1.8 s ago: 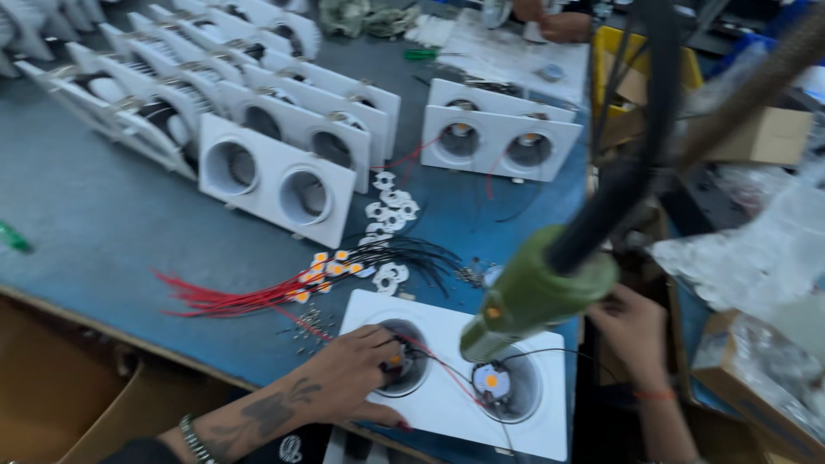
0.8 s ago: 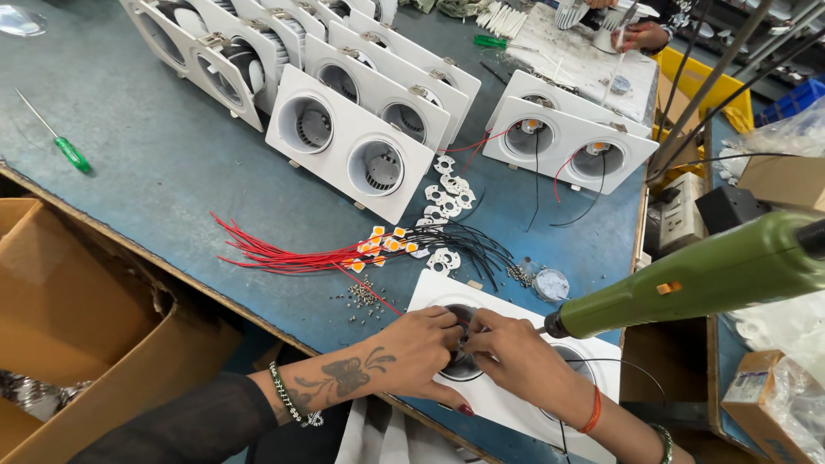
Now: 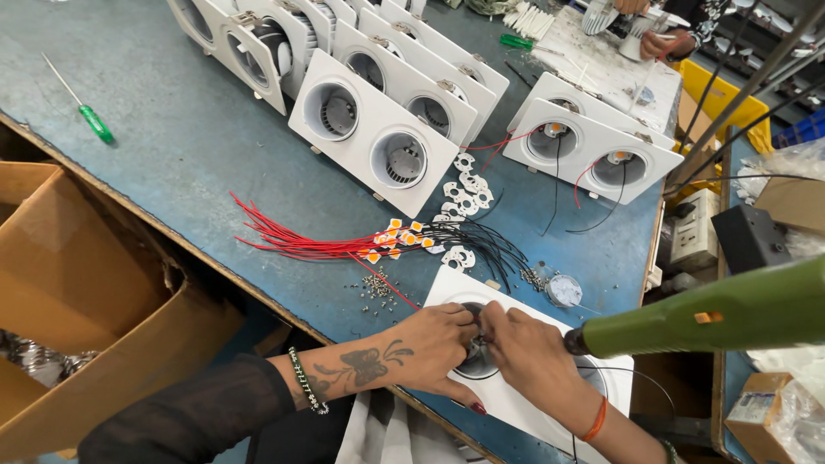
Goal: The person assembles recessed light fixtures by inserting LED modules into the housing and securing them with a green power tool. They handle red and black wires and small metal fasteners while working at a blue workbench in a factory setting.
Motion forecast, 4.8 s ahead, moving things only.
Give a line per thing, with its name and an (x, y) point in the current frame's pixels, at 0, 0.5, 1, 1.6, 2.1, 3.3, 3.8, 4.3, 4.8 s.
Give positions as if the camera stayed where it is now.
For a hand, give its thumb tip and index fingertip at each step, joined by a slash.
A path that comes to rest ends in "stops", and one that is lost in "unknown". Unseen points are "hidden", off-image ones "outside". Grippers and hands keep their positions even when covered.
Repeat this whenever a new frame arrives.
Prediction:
green electric screwdriver: (709, 313) (709, 313) (709, 313) (708, 295) (621, 332) (579, 330) (575, 331) (559, 332) (546, 333)
right hand: (492, 347)/(491, 326) (487, 348)/(481, 270) (497, 346)/(484, 294) (660, 325)/(661, 275) (595, 353)/(606, 289) (578, 366)/(557, 297) (569, 369)/(553, 300) (544, 366)/(533, 302) (541, 367)/(525, 302)

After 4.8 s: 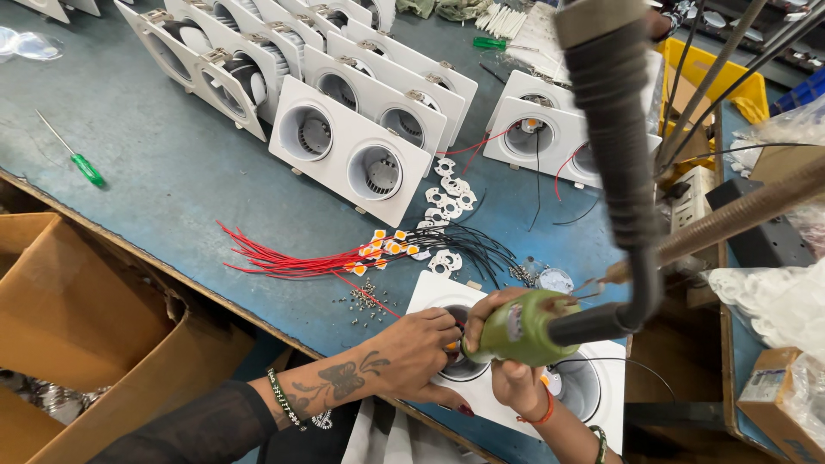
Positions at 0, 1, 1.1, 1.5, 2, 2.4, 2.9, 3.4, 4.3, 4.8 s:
green electric screwdriver: (518, 330) (710, 281) (721, 275) (699, 250) (485, 268) stops
left hand: (461, 417)/(430, 362) (353, 316)/(354, 304) (369, 337)/(365, 334) (410, 366)/(420, 372) (412, 365)/(422, 375) (415, 364)/(424, 364) (412, 365)/(422, 364) (411, 370)/(422, 368) (416, 379)/(421, 390) (415, 378)/(421, 388)
right hand: (511, 365)/(498, 301) (712, 324)/(645, 261) (728, 317)/(659, 255) (673, 269)/(697, 216) (478, 350)/(460, 329) (446, 357)/(447, 345) (450, 360)/(447, 346) (438, 354)/(449, 348) (444, 364)/(453, 347) (444, 363)/(451, 350)

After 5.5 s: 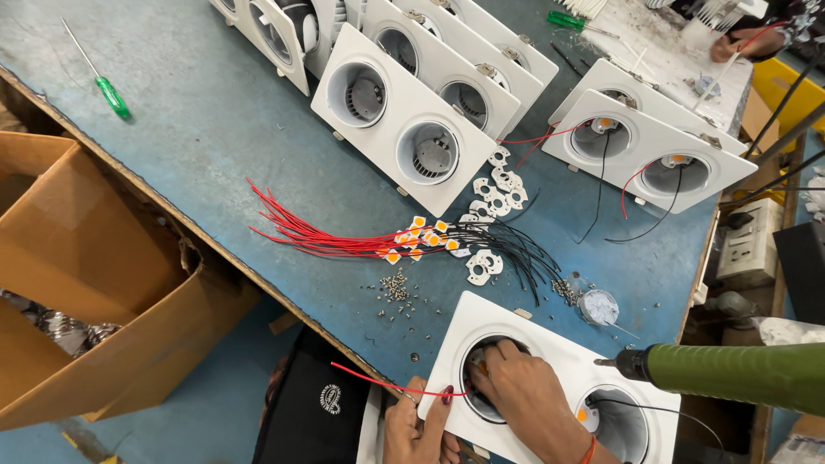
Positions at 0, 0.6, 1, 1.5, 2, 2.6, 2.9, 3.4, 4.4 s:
white twin-socket light housing: (552, 401) (553, 403) (552, 402) (552, 400) (561, 406) (572, 415) stops
left hand: (446, 392)/(450, 404) (451, 393)/(453, 409) (452, 394)/(456, 406) (450, 394)/(455, 402) (440, 395)/(450, 397) (371, 343)/(373, 333) (390, 342)/(386, 329) (391, 319)/(388, 313) (511, 362)/(520, 340)
right hand: (478, 377)/(489, 369) (492, 385)/(485, 369) (492, 381)/(488, 368) (514, 379)/(508, 351) (505, 433)/(520, 372) (507, 421)/(516, 361) (508, 418)/(515, 361) (514, 410)/(516, 365) (527, 380)/(525, 365)

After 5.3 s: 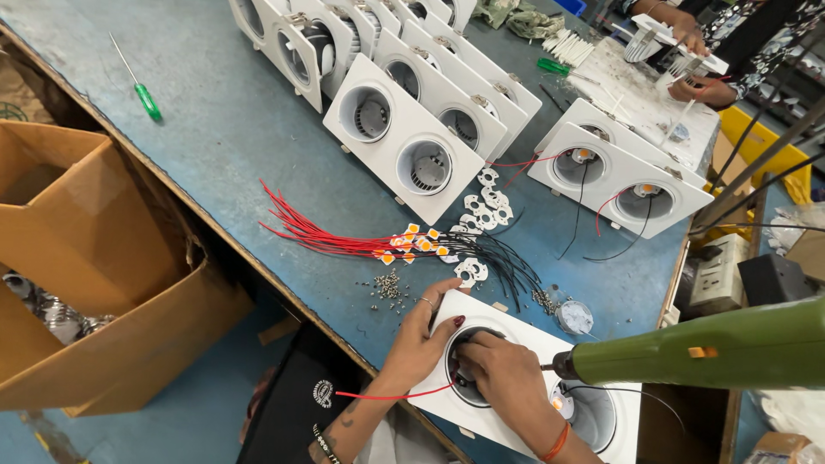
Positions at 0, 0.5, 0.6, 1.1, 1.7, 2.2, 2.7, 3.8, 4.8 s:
green electric screwdriver: (696, 352) (696, 352) (696, 352) (724, 353) (604, 354) (564, 342) (555, 338) (544, 339) (545, 336)
right hand: (471, 365)/(459, 354) (542, 383)/(543, 363) (626, 378)/(657, 356) (796, 419)/(743, 318) (622, 405)/(569, 327) (587, 389)/(536, 318) (578, 380)/(529, 315) (562, 383)/(516, 318) (568, 385)/(522, 316)

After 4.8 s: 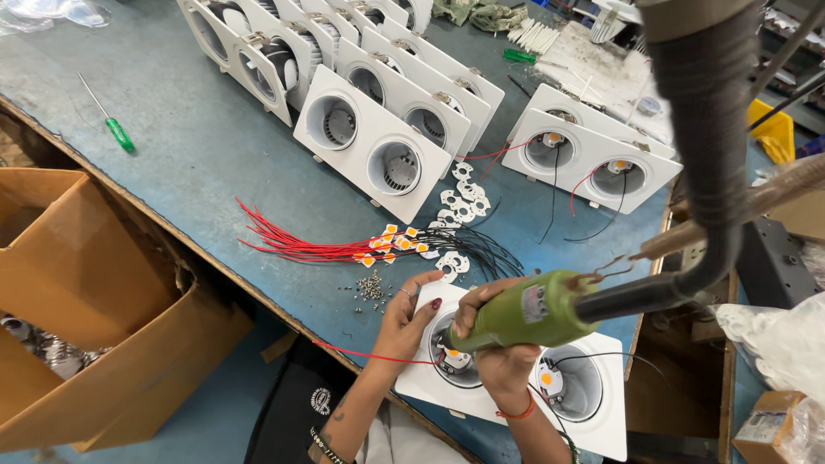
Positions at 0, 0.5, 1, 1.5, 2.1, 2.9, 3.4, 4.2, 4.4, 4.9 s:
green electric screwdriver: (518, 314) (531, 307) (638, 342) (608, 322) (611, 302) (567, 340) (561, 349) (557, 343) stops
white twin-socket light housing: (513, 369) (512, 370) (508, 390) (510, 388) (510, 379) stops
left hand: (437, 305)/(442, 276) (439, 306)/(442, 279) (434, 324)/(438, 295) (434, 323)/(438, 294) (435, 314)/(440, 289) stops
right hand: (529, 354)/(489, 296) (546, 345)/(498, 294) (681, 397)/(562, 319) (648, 370)/(546, 308) (605, 349)/(559, 279) (574, 383)/(532, 316) (576, 393)/(530, 320) (573, 386)/(528, 319) (562, 376)/(522, 318) (557, 380)/(523, 320)

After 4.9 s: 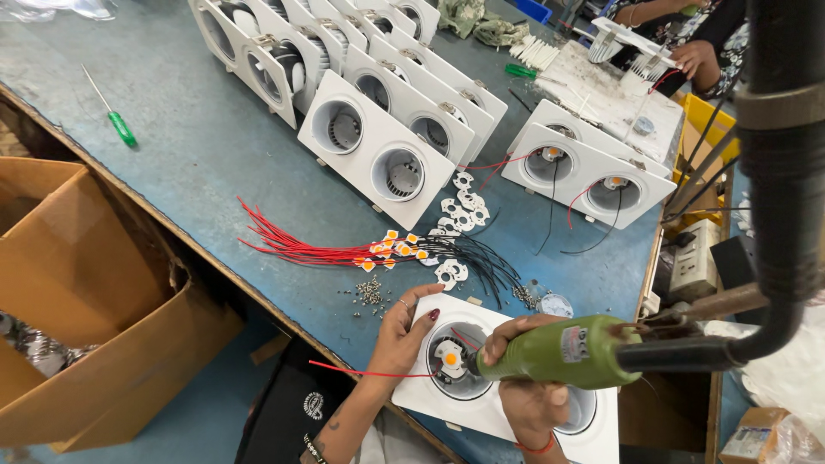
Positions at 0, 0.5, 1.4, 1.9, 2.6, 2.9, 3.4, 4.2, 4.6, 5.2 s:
green electric screwdriver: (557, 352) (544, 335) (524, 328) (523, 331) (525, 324) (529, 323) (523, 322) (521, 319) (543, 316) (711, 353)
right hand: (560, 385)/(525, 326) (547, 369)/(507, 313) (529, 368)/(493, 309) (526, 372)/(494, 311) (531, 364)/(499, 305) (536, 360)/(504, 304) (525, 356)/(496, 302) (524, 351)/(494, 301) (545, 351)/(510, 298) (573, 403)/(636, 350)

